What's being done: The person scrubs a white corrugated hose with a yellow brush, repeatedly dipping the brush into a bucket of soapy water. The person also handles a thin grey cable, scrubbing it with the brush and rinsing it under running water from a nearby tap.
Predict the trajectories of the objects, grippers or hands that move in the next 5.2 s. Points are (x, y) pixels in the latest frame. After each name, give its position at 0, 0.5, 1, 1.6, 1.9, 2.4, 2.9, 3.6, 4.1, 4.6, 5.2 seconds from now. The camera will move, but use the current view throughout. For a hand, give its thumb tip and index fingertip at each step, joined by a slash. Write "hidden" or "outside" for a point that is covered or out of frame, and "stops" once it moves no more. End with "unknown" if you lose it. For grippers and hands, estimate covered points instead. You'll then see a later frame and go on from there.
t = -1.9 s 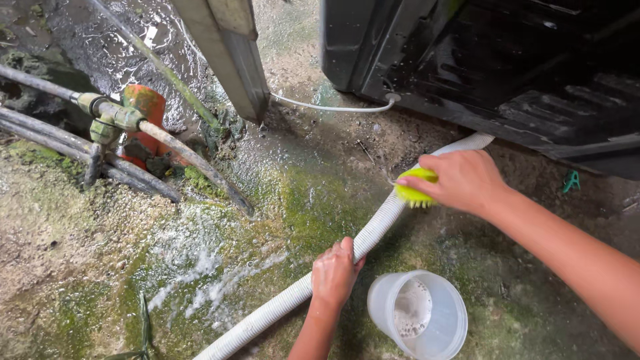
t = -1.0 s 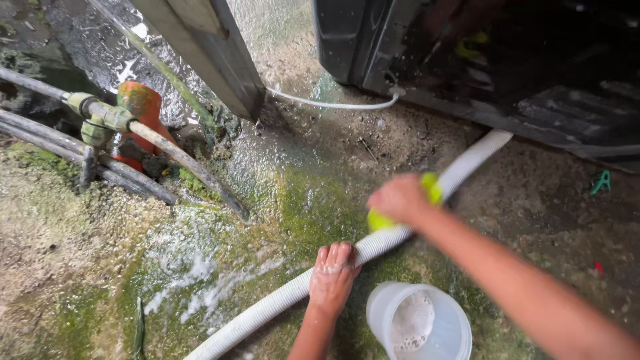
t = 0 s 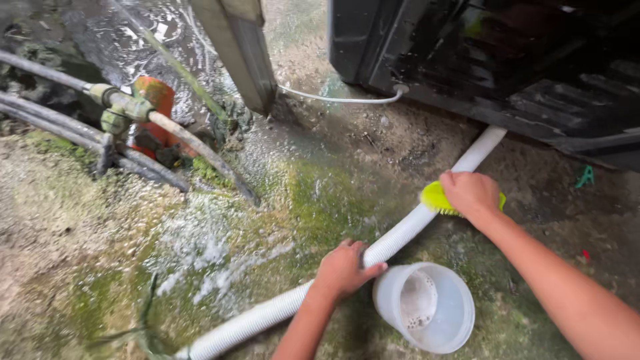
white corrugated hose: (376, 254) (350, 225) (351, 226) (380, 182) (345, 206) (356, 221) (357, 232) (339, 216) (317, 243) (323, 241) (316, 236)
yellow scrub brush: (445, 198) (437, 156) (408, 154) (337, 216) (371, 180) (404, 183) (408, 334) (378, 223) (335, 219) (338, 215) (360, 199)
left hand: (386, 267)/(366, 246) (348, 247)/(338, 241) (341, 246)/(330, 237) (331, 228)/(331, 221) (334, 232)/(325, 223) (344, 249)/(328, 238) (297, 304)/(291, 313) (292, 285)/(279, 272) (285, 286)/(276, 267) stops
right hand: (445, 170)/(452, 185) (437, 127)/(447, 156) (404, 130)/(415, 149) (341, 193)/(351, 204) (369, 165)/(378, 172) (395, 159)/(414, 182) (435, 343)/(429, 338) (372, 222)/(371, 220) (324, 201)/(337, 211) (323, 203)/(335, 211) (337, 217)/(336, 212)

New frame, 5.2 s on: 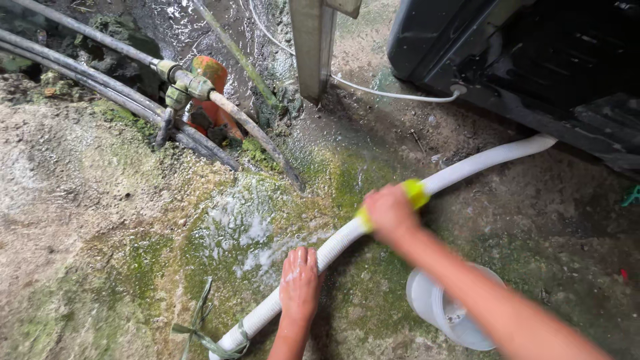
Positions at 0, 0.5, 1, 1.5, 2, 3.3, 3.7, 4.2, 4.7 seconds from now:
white corrugated hose: (355, 229) (349, 235) (377, 207) (391, 207) (393, 212) (396, 190) (389, 197) (391, 196) (381, 198)
yellow scrub brush: (402, 198) (395, 200) (417, 177) (337, 213) (336, 210) (342, 213) (341, 233) (340, 224) (327, 222)
left hand: (321, 275)/(312, 253) (323, 274)/(313, 253) (324, 269)/(312, 249) (320, 267)/(307, 250) (275, 306)/(265, 307) (269, 296)/(261, 278) (265, 296)/(253, 277) (267, 296)/(255, 274) (263, 291)/(251, 273)
right hand: (377, 213)/(376, 208) (360, 216)/(360, 215) (421, 160)/(423, 177) (334, 252)/(328, 238) (332, 249)/(326, 233) (338, 186)/(354, 207) (341, 218)/(349, 224) (340, 205)/(345, 209) (325, 202)/(333, 209)

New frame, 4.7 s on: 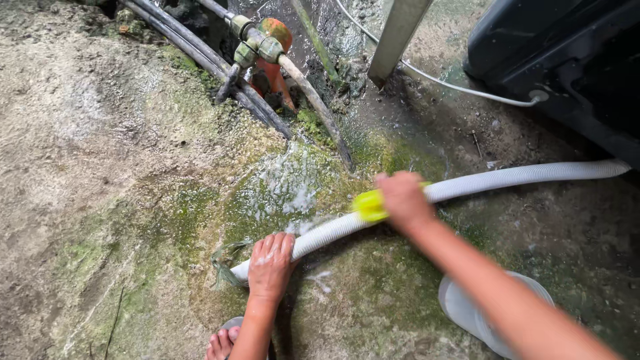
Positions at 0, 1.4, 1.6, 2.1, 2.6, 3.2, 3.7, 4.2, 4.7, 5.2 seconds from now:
white corrugated hose: (436, 192) (435, 189) (461, 182) (425, 196) (452, 188) (417, 213) (434, 171) (445, 141) (452, 133) (450, 127)
yellow scrub brush: (376, 204) (332, 221) (397, 196) (329, 228) (414, 200) (411, 241) (393, 224) (364, 187) (416, 181) (456, 178)
left hand: (298, 256)/(291, 237) (298, 250)/(290, 231) (298, 253)/(290, 233) (299, 255)/(287, 238) (314, 238)/(287, 219) (236, 213)/(253, 209) (233, 212)/(274, 203) (286, 184)/(320, 173) (295, 185)/(332, 179) (286, 186)/(324, 179)
right hand: (379, 184)/(384, 193) (306, 218)/(314, 227) (396, 178)/(401, 184) (321, 208)/(334, 221) (344, 218)/(343, 198) (340, 248)/(343, 220) (380, 200)/(408, 207) (376, 153)/(372, 172) (435, 151)/(427, 170) (478, 150)/(476, 175)

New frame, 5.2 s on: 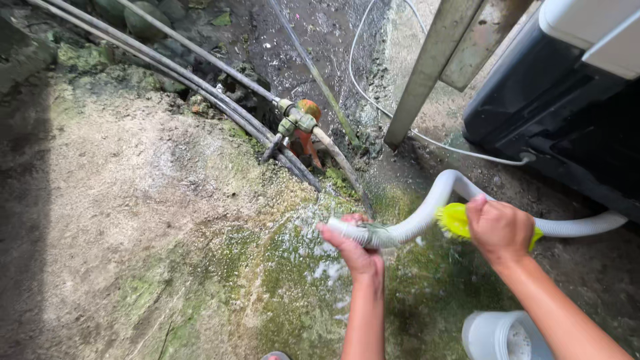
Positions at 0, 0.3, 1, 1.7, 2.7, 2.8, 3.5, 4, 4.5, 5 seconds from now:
white corrugated hose: (450, 178) (455, 175) (439, 167) (435, 177) (451, 186) (455, 184) (454, 190) (465, 194) (466, 199) (468, 199)
yellow scrub brush: (462, 221) (410, 205) (377, 226) (403, 199) (458, 288) (413, 302) (501, 276) (480, 275) (486, 289) (540, 279)
left hand: (315, 229)/(347, 223) (312, 232)/(343, 220) (332, 220)/(364, 206) (336, 222)/(365, 225) (431, 240)/(434, 258) (440, 244)/(441, 262) (419, 237)/(424, 251) (410, 235)/(439, 248) (417, 248)/(443, 256) (423, 250)/(449, 262)
right hand: (477, 196)/(479, 219) (433, 182)/(433, 205) (383, 195)/(388, 218) (390, 217)/(412, 189) (441, 301)/(466, 295) (398, 321)/(422, 313) (488, 280)/(520, 289) (498, 253)/(494, 275) (497, 271)/(493, 284) (561, 260)/(568, 286)

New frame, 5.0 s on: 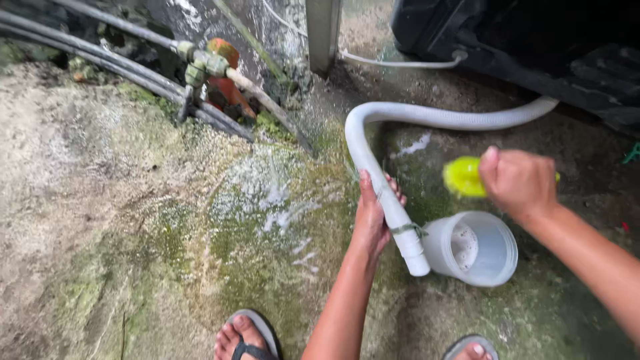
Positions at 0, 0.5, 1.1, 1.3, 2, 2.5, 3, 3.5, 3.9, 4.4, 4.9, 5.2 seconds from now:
white corrugated hose: (395, 111) (411, 109) (394, 118) (383, 122) (388, 119) (395, 95) (407, 86) (396, 121) (393, 137) (413, 148) (452, 217) (455, 208)
yellow scrub brush: (470, 176) (374, 208) (470, 254) (467, 254) (471, 219) (321, 129) (389, 111) (443, 165) (433, 165) (394, 187) (414, 210) (415, 217)
left hand: (360, 176)/(387, 181) (367, 179)/(395, 163) (326, 189)/(350, 193) (303, 188)/(296, 174) (346, 204)/(346, 202) (379, 194)/(357, 168) (394, 199)/(380, 168) (322, 185)/(298, 181) (272, 226)/(254, 193) (294, 202)/(299, 177) (289, 106)/(233, 58) (313, 124)/(318, 99)
right hand: (487, 153)/(495, 176) (360, 214)/(372, 219) (487, 270)/(492, 257) (484, 263)/(478, 253) (467, 215)/(468, 221) (327, 125)/(346, 126) (392, 106)/(412, 111) (439, 159)/(457, 165) (425, 160)/(444, 162) (308, 201)/(316, 158) (363, 197)/(367, 185) (365, 204)/(385, 195)

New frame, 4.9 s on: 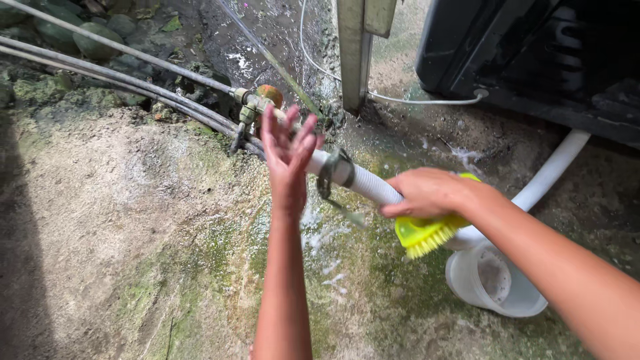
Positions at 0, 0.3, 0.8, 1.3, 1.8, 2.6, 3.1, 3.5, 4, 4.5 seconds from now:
white corrugated hose: (465, 238) (466, 228) (456, 216) (454, 226) (413, 226) (427, 215) (394, 200) (403, 194) (420, 190) (400, 201)
yellow scrub brush: (428, 230) (429, 237) (382, 183) (401, 198) (427, 197) (435, 151) (427, 189) (552, 162) (507, 227) (516, 261)
left hand: (314, 135)/(271, 98) (334, 150)/(340, 130) (338, 152)/(350, 164) (322, 164)/(338, 175) (304, 154)/(321, 161) (332, 146)/(347, 161) (312, 157)/(327, 169) (323, 150)/(324, 153) (298, 189)/(251, 188) (436, 216)/(427, 179)
right hand: (380, 217)/(384, 206) (381, 223)/(401, 216) (365, 191)/(376, 199) (382, 211)/(392, 215) (396, 238)/(406, 200) (429, 142)/(432, 154) (425, 206)/(433, 211) (559, 147)/(578, 165) (533, 249)/(529, 246) (539, 252)/(522, 254)

